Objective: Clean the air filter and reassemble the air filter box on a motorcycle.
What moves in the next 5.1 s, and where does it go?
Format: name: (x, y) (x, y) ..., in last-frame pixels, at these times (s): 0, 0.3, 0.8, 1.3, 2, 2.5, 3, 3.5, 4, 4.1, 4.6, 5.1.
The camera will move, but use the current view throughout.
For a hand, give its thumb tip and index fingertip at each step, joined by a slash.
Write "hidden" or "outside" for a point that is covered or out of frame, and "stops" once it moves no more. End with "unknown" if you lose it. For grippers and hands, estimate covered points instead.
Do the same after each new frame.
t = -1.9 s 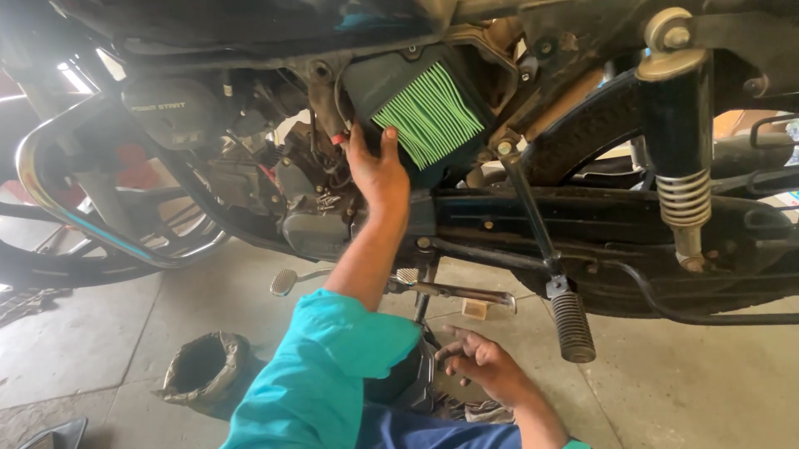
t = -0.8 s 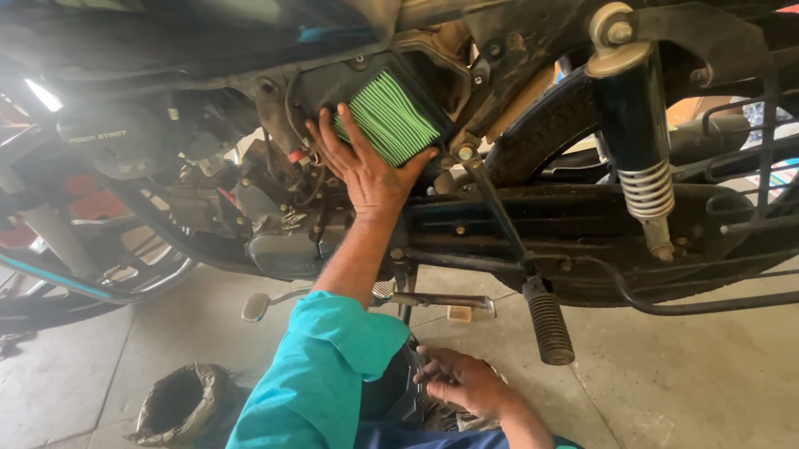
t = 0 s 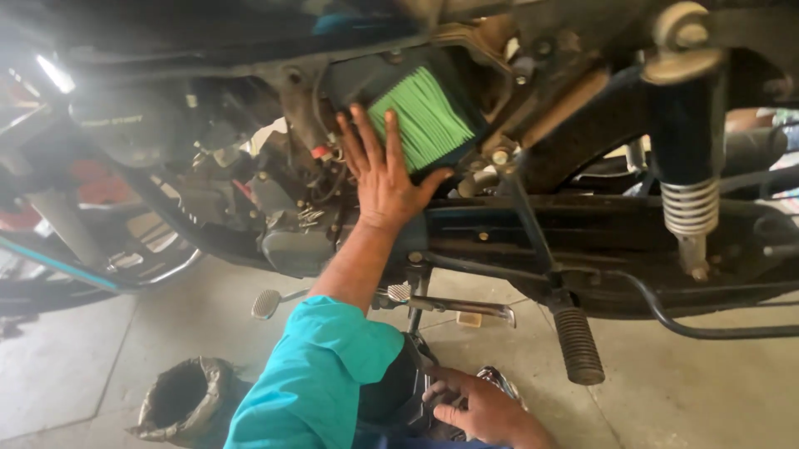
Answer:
green pleated air filter with black frame: (412, 116) (396, 118) (382, 117) (360, 132) (375, 113) (375, 120) (350, 133) (387, 114) (377, 156) stops
black plastic air filter box cover: (393, 387) (393, 387) (393, 387) (393, 387) (393, 387) (393, 387) (393, 387) (393, 387) (393, 387) (375, 354) (410, 359) (414, 399)
left hand: (454, 172)/(386, 114) (448, 174)/(370, 120) (440, 176)/(358, 125) (437, 177)/(367, 126) (429, 173)/(359, 130) (429, 172)/(362, 129) (421, 174)/(359, 131) (425, 173)/(361, 125) (396, 291)/(373, 259) (392, 350)/(393, 335) (375, 363)/(371, 359) (338, 378)/(359, 378)
right hand: (436, 412)/(424, 368) (443, 405)/(436, 368) (405, 258)/(410, 210) (367, 107)/(366, 29) (336, 100)/outside (360, 66)/outside (352, 97)/(351, 10) (450, 354)/(452, 349) (456, 371)/(459, 369) (450, 382)/(453, 378) (437, 384)/(437, 375) (451, 433)/(440, 394)

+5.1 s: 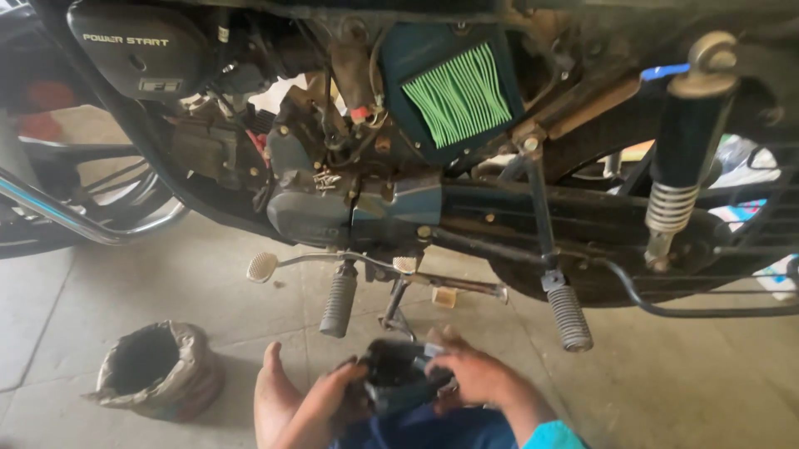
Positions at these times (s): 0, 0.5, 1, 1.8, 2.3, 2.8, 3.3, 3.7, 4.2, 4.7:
black plastic air filter box cover: (402, 377) (489, 239) (500, 112) (478, 113) (480, 103) (474, 117) (470, 109) (472, 116) (476, 127) (477, 131)
left hand: (336, 352)/(354, 354) (383, 332)/(356, 269) (461, 153)/(394, 109) (442, 120)/(372, 101) (440, 105)/(380, 98) (437, 95)/(388, 84) (447, 115)/(372, 87) (440, 119)/(376, 99) (439, 119)/(381, 101) (434, 126)/(376, 105)
right hand: (441, 406)/(431, 370) (510, 318)/(488, 269) (511, 170)/(505, 143) (534, 150)/(539, 135) (472, 108)/(510, 35) (497, 79)/(509, 24) (500, 68)/(509, 35) (499, 56)/(499, 35) (521, 45)/(540, 47) (518, 48)/(546, 42)

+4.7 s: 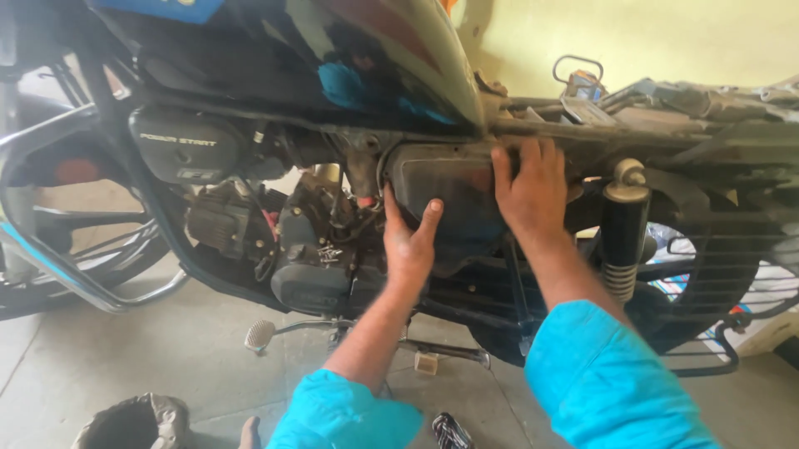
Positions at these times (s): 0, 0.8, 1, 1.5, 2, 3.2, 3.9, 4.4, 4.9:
black plastic air filter box cover: (457, 203) (477, 209) (475, 208) (471, 205) (470, 213) (481, 219) (479, 216) (453, 212) (456, 211)
left hand: (437, 202)/(387, 183) (425, 184)/(409, 129) (379, 145)/(420, 67) (340, 150)/(395, 75) (338, 149)/(398, 72) (332, 145)/(390, 73) (327, 145)/(388, 72) (321, 155)/(385, 72) (411, 227)/(400, 127)
right hand: (496, 152)/(514, 149) (529, 186)/(549, 173) (528, 186)/(548, 176) (531, 184)/(543, 176) (536, 173)/(541, 171) (563, 184)/(565, 185) (551, 193)/(554, 194) (510, 218)/(520, 216) (517, 201)/(522, 196)

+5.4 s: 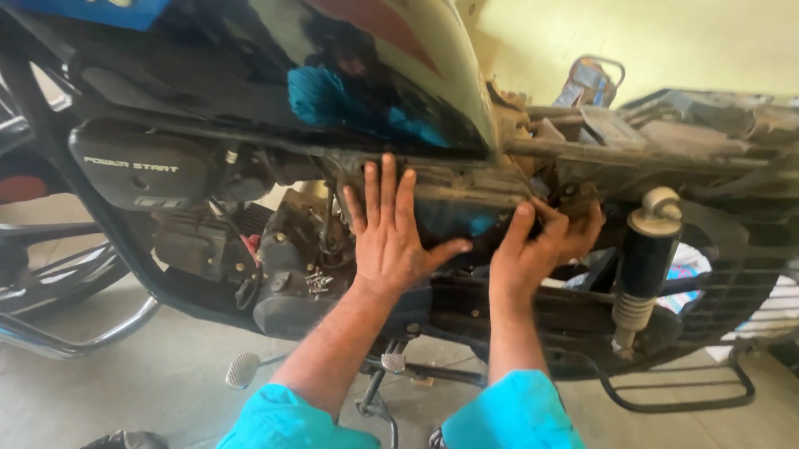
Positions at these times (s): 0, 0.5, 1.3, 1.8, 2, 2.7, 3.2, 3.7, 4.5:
black plastic air filter box cover: (456, 215) (449, 203) (450, 207) (462, 206) (465, 203) (464, 205) (471, 208) (474, 207) (459, 202)
left hand: (466, 248)/(402, 170) (419, 178)/(391, 147) (401, 160)/(370, 128) (408, 162)/(377, 131) (408, 161)/(375, 130) (417, 159)/(378, 126) (423, 162)/(391, 128) (447, 178)/(445, 150) (408, 274)/(427, 242)
right hand: (526, 205)/(540, 204) (516, 167)/(539, 140) (514, 151)/(570, 122) (529, 170)/(581, 137) (525, 154)/(582, 121) (509, 111)/(575, 75) (543, 178)/(584, 155) (618, 223)/(650, 201) (515, 336)/(524, 322)

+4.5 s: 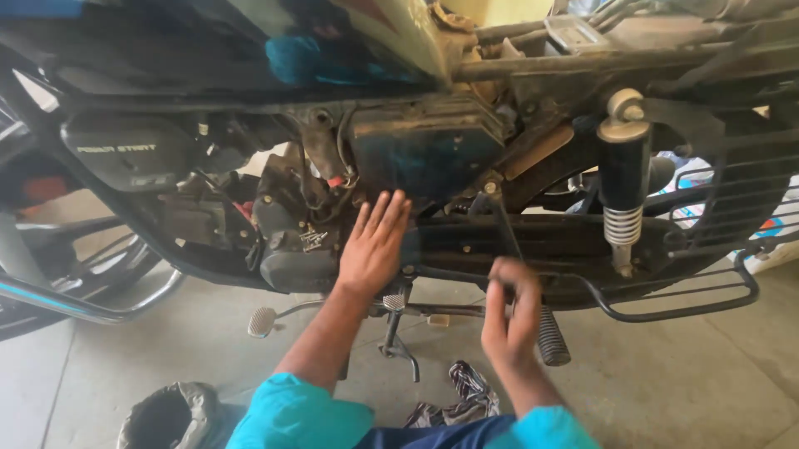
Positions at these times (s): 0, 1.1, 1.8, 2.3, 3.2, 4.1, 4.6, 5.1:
black plastic air filter box cover: (424, 152) (409, 146) (425, 146) stops
small metal screw: hidden hidden (387, 385) (387, 328) (387, 208) (394, 192) stops
small metal screw: hidden hidden (445, 344) (436, 343) (426, 354) (428, 345) hidden hidden
left hand: (392, 234)/(405, 199) (405, 205)/(369, 187) (395, 383)/(392, 369) (315, 249)/(304, 229) (384, 216)/(375, 207) (396, 199)/(386, 199) stops
right hand: (495, 282)/(501, 266) (440, 323)/(445, 328) (440, 348)/(444, 345) (430, 351)/(432, 352) (425, 361)/(422, 360) (429, 353)/(425, 351) (452, 341)/(452, 344) (432, 349)/(427, 344)

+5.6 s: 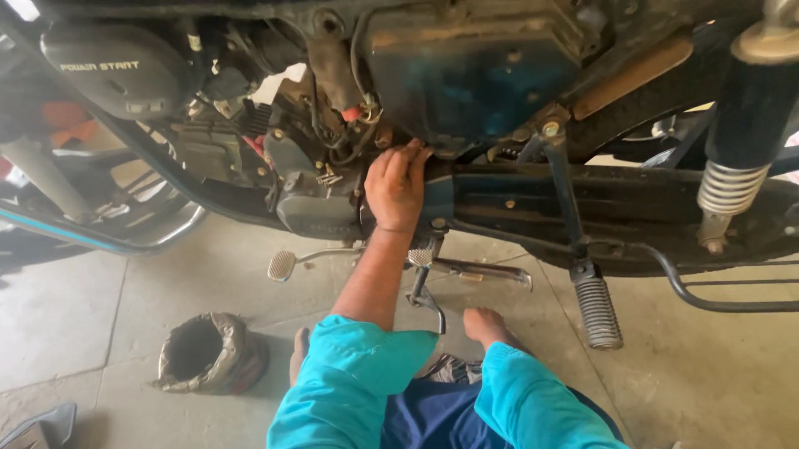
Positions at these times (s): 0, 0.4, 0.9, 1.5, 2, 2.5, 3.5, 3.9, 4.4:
small metal screw: (426, 147) (435, 155) (425, 155) (412, 156) stops
small metal screw: hidden (468, 321) (483, 188) (466, 160) stops
left hand: (425, 149)/(416, 147) (436, 155)/(416, 144) (440, 167)/(419, 133) (434, 170)/(416, 133) (432, 172)/(415, 135) stops
right hand: (473, 320)/(471, 319) (466, 327)/(465, 325) (489, 206)/(486, 195) (465, 168)/(467, 160) stops

